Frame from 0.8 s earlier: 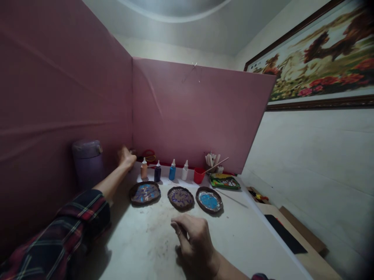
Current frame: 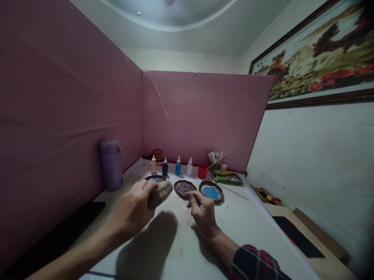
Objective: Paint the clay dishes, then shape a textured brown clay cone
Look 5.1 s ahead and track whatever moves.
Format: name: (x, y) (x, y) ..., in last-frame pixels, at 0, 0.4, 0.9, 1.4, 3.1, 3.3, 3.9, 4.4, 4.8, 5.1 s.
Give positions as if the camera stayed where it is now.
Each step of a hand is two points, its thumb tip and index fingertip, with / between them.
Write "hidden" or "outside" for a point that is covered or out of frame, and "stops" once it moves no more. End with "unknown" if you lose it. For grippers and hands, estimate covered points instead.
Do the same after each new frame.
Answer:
clear plastic bag of brown clay: (160, 192) (161, 209) (162, 215) (163, 212) (148, 215) stops
small white bottle cap: hidden hidden hidden hidden hidden (152, 146) (158, 150) (165, 156) stops
left hand: (148, 203)/(157, 193) (158, 220)/(170, 210) (154, 235)/(168, 215) (160, 213)/(158, 220) (154, 146)/(154, 145) (153, 143)/(155, 143) (158, 151)/(159, 150) (169, 153)/(169, 151) stops
right hand: (189, 195)/(186, 199) (190, 193)/(187, 197) (186, 198)/(183, 201) (181, 202)/(179, 208) unknown

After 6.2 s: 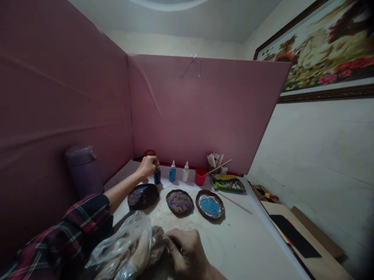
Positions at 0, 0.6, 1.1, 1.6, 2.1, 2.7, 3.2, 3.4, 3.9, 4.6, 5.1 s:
dark purple paint bottle: (157, 176) (158, 175) (168, 173) (184, 209) (183, 213) (181, 217) (180, 217) (181, 215) (179, 205) (156, 170) (155, 171)
left hand: (162, 164)/(160, 163) (162, 167)/(161, 166) (170, 169)/(167, 169) (189, 212)/(186, 205) (184, 204)/(189, 196) (183, 196)/(178, 197) (178, 200)/(178, 199) (178, 199)/(178, 194) (172, 181)/(170, 184) (162, 161)/(161, 157) (144, 222)/(154, 204)
right hand: (167, 242)/(162, 246) (167, 242)/(162, 248) (180, 226)/(174, 225) (178, 224)/(183, 214) (176, 228)/(178, 222) (175, 230)/(178, 221) (177, 228)/(178, 222) (179, 225)/(179, 219) (185, 215)/(182, 206) (183, 218)/(177, 219) (175, 230)/(170, 232)

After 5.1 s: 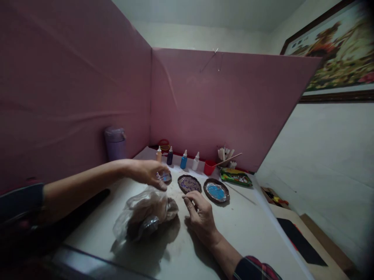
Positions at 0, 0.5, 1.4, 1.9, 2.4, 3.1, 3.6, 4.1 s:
clear plastic bag of brown clay: (146, 215) (147, 207) (158, 208) (146, 255) (138, 241) (119, 260) (126, 257) (115, 247)
left hand: (164, 188)/(171, 179) (152, 169)/(160, 159) (151, 211)/(161, 187) (121, 194)/(121, 191) (114, 187)/(119, 184) (67, 244)/(68, 242) (70, 238)/(77, 235) (95, 210)/(94, 205)
right hand: (186, 200)/(182, 201) (182, 208)/(177, 208) (179, 204)/(180, 204) (203, 216)/(192, 205) (148, 229)/(156, 239) (148, 253)/(149, 254) (156, 211)/(153, 197) unknown

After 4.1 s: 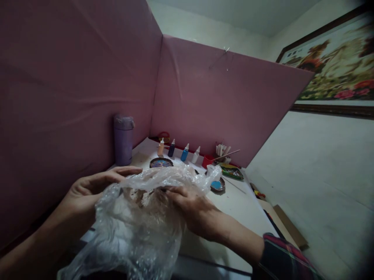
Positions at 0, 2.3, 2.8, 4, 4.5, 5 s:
clear plastic bag of brown clay: (143, 222) (165, 219) (165, 213) (170, 214) (164, 210) (160, 208)
left hand: (130, 189)/(129, 185) (164, 233)/(157, 238) (177, 221)/(183, 207) (187, 200)/(194, 193) (186, 197)/(190, 177) (180, 183)/(184, 179)

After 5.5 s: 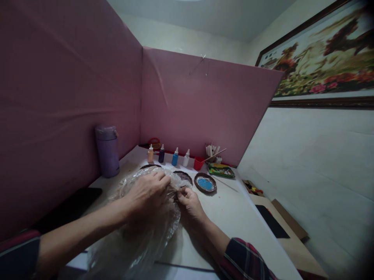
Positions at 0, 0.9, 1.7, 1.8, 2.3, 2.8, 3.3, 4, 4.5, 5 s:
clear plastic bag of brown clay: (143, 218) (143, 219) (149, 227) (149, 227) (149, 228) (150, 226) (149, 224) (150, 229) (148, 232) (148, 236)
left hand: (164, 190)/(167, 189) (171, 193)/(167, 198) (162, 171)/(158, 180) (159, 165)/(158, 175) (167, 185)/(167, 184) (174, 214)/(171, 205) (169, 210)/(169, 210) (167, 194)/(167, 192) (165, 190)/(164, 186) (160, 174)/(160, 174)
right hand: (177, 190)/(179, 194) (176, 196)/(177, 199) (170, 204)/(172, 206) (170, 204)/(172, 207) (173, 205)/(174, 210) (177, 200)/(179, 204) (177, 201)/(179, 203) (177, 198)/(177, 203) (171, 210)/(165, 196) (168, 224)/(160, 216)

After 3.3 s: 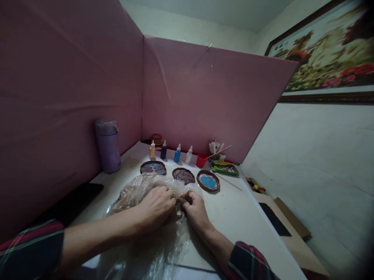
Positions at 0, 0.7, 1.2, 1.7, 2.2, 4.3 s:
clear plastic bag of brown clay: (151, 222) (152, 227) (149, 230) (150, 235) (148, 248) (150, 231)
lump of brown clay: hidden hidden hidden (154, 186) (170, 196) (212, 211)
left hand: (171, 208)/(171, 208) (169, 192)/(169, 189) (168, 188)/(165, 183) (162, 172)/(162, 172) (161, 166)/(179, 183) (163, 199)/(158, 199)
right hand: (180, 199)/(181, 202) (179, 196)/(180, 201) (173, 209)/(167, 195) (170, 223)/(161, 215) (167, 214)/(177, 183) (171, 224)/(165, 216)

